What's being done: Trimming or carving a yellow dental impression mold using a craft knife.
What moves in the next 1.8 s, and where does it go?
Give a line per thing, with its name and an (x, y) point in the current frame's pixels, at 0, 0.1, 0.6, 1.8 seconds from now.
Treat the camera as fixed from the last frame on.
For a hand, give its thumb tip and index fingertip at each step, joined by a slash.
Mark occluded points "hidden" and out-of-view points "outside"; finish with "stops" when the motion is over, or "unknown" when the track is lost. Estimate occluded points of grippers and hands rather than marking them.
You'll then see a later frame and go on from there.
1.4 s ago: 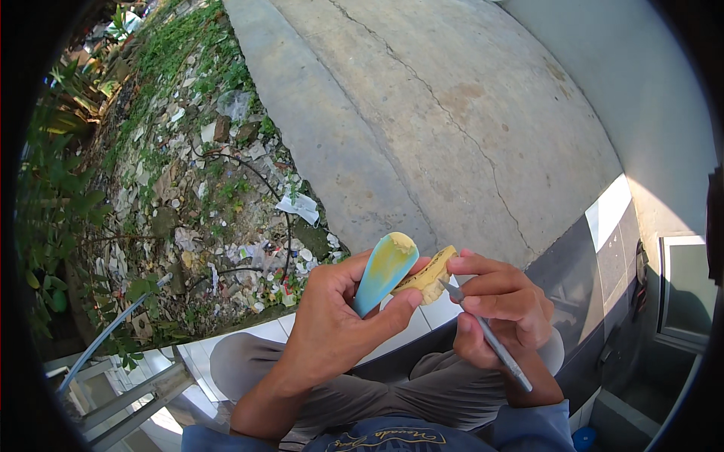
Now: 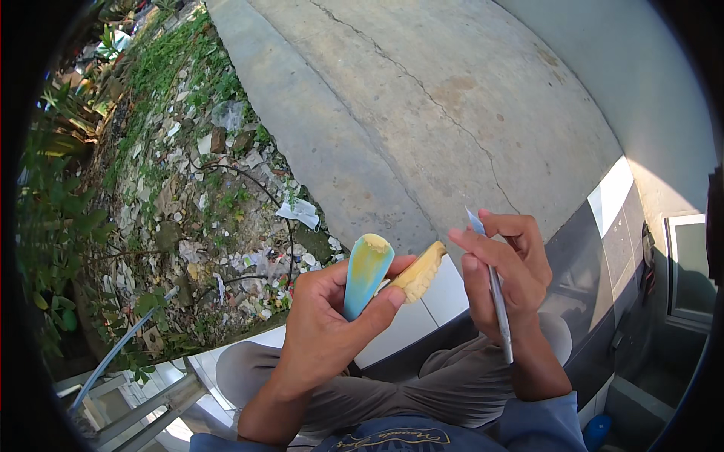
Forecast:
yellow dental mold: (419, 273) (416, 260) (412, 247) hidden
light blue plastic spatula: (361, 289) (352, 282) (347, 282) hidden
silver craft knife: (496, 287) (508, 270) (526, 283) hidden
left hand: (403, 291)/(403, 262) (390, 278)/(393, 260) (396, 275)/(390, 246) unknown
right hand: (460, 265)/(456, 237) (482, 238)/(484, 203) (488, 237)/(491, 242) unknown

